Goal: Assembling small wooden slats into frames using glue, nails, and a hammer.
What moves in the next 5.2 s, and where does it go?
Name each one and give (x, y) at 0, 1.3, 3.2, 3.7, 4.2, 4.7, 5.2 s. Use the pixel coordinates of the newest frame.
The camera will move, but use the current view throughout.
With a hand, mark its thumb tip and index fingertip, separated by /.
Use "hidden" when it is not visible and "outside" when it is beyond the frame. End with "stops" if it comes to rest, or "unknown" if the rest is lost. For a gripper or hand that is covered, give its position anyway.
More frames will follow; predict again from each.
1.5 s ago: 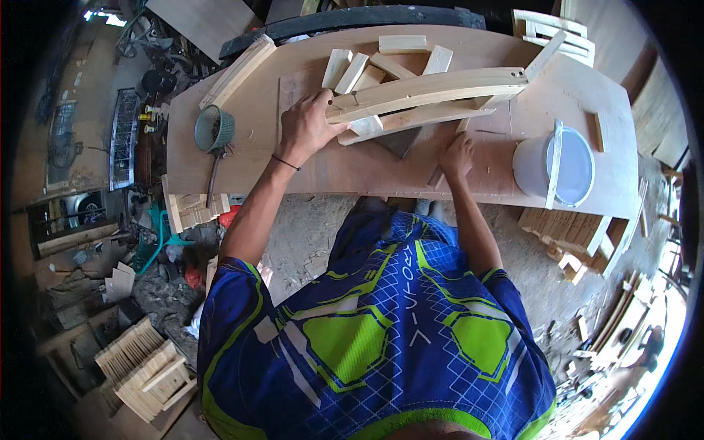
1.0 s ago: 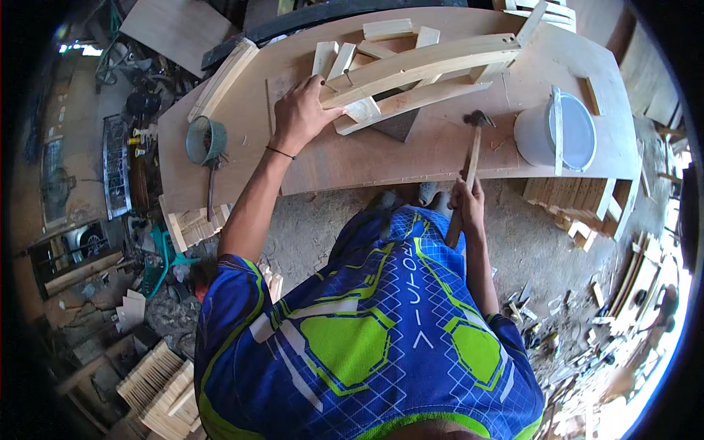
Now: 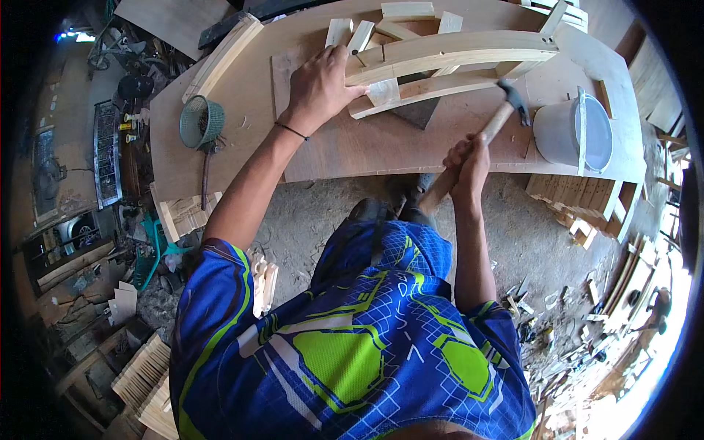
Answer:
wooden slat frame: (445, 66) (442, 71) (437, 69) (442, 69) (439, 67) (430, 67) (273, 100)
claw hammer with wooden handle: (484, 134) (433, 137) (593, 154) (467, 97) (448, 137) (454, 161) (440, 168)
left hand: (366, 90)/(343, 57) (356, 91)/(333, 59) (365, 88)/(344, 56) (366, 88)/(347, 58) (366, 85)/(345, 60) (358, 90)/(335, 57) (294, 155)/(296, 161)
right hand: (476, 137)/(462, 137) (426, 145)/(426, 159) (584, 160)/(594, 145) (476, 142)/(488, 144) (455, 168)/(467, 165) (466, 186)/(472, 174) (444, 191)/(451, 184)

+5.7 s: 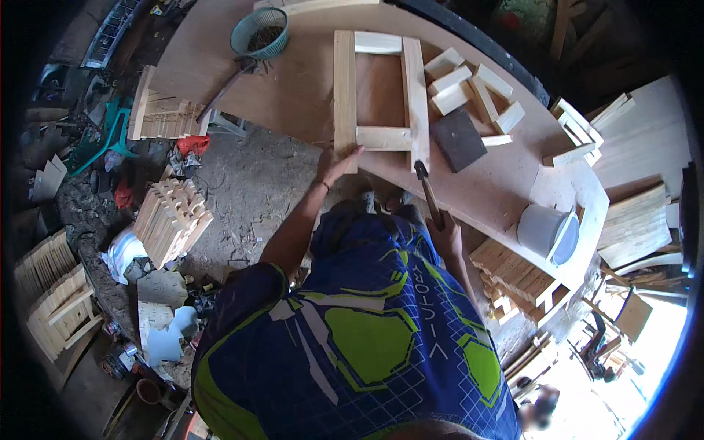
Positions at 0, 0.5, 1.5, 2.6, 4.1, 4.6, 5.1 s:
wooden slat frame: (380, 93) (385, 94) (381, 97) (385, 97) (530, 151) stops
claw hammer with wooden handle: (431, 203) (420, 201) (410, 182) (435, 183) (504, 253) (600, 291) hidden
left hand: (358, 151)/(345, 151) (378, 155)/(382, 126) (373, 157)/(374, 129) (366, 159)/(342, 149) (484, 121)/(491, 91) (488, 135)/(505, 87) (489, 135)/(502, 90)
right hand: (428, 221)/(436, 213) (416, 216)/(422, 214) (409, 201)/(415, 197) (428, 197)/(431, 204) (487, 260)/(486, 259) (592, 295)/(592, 284) (597, 343)/(610, 337)

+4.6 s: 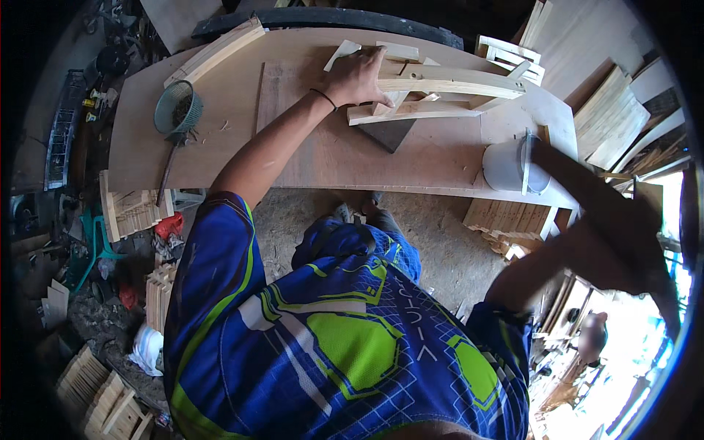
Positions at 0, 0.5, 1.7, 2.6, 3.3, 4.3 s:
wooden slat frame: (440, 92) (439, 92) (436, 92) (450, 94) (455, 82) (436, 84)
claw hammer with wooden handle: (583, 187) hidden hidden (437, 168) (463, 167) (431, 161)
thin metal nail punch: (476, 176) (476, 176) (476, 176) (476, 176) (411, 95) (379, 73)
left hand: (392, 102)/(384, 49) (394, 101)/(384, 53) (393, 99)/(384, 54) (391, 69)/(386, 52) (386, 81)/(379, 54) (364, 75)/(362, 72)
right hand: (577, 197)/(572, 185) (618, 242)/(629, 228) (588, 201)/(594, 201) (444, 187)/(452, 182) (439, 109)/(439, 102) (429, 175)/(438, 167)

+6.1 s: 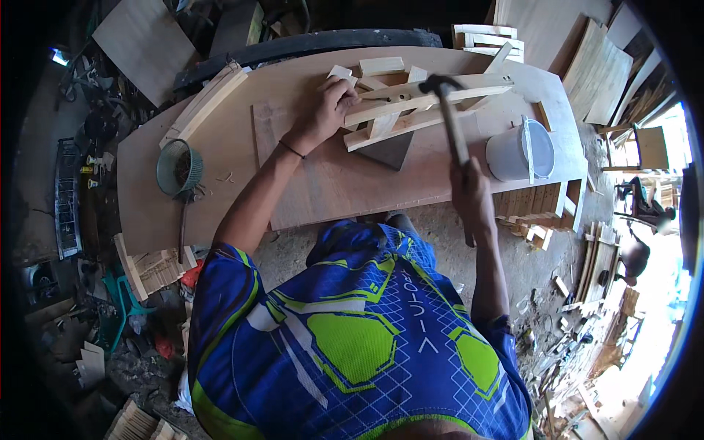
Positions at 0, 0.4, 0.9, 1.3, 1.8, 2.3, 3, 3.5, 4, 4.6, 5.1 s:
wooden slat frame: (424, 104) (424, 104) (429, 104) (424, 105) (346, 123) (334, 125) (334, 125) (334, 125) (334, 125) (334, 125) (346, 138)
claw hammer with wooden handle: (456, 143) (460, 142) (549, 197) (475, 202) (467, 172) (453, 149) (516, 142) (456, 144) (570, 194) (472, 134) (468, 107)
thin metal nail punch: (372, 99) (383, 96) (389, 95) (366, 80) hidden hidden (403, 87) (405, 85) (411, 88) (405, 85) (439, 133)
left hand: (360, 99)/(354, 96) (366, 95)/(364, 92) (371, 97)/(370, 93) (357, 85)/(352, 89) (248, 122)/(249, 129) (294, 91)/(294, 89) (388, 87)/(383, 85) (393, 85)/(386, 83) (403, 87)/(394, 86) (397, 83)/(391, 83) (425, 130)/(424, 96)
right hand: (458, 165)/(467, 172) (463, 166)/(469, 177) (487, 187)/(489, 190) (463, 223)/(464, 230) (464, 196)/(464, 205) (452, 175)/(463, 180) (501, 179)/(500, 178) (455, 170)/(462, 176) (572, 176)/(575, 167) (463, 164)/(468, 169) (452, 133)/(453, 127)

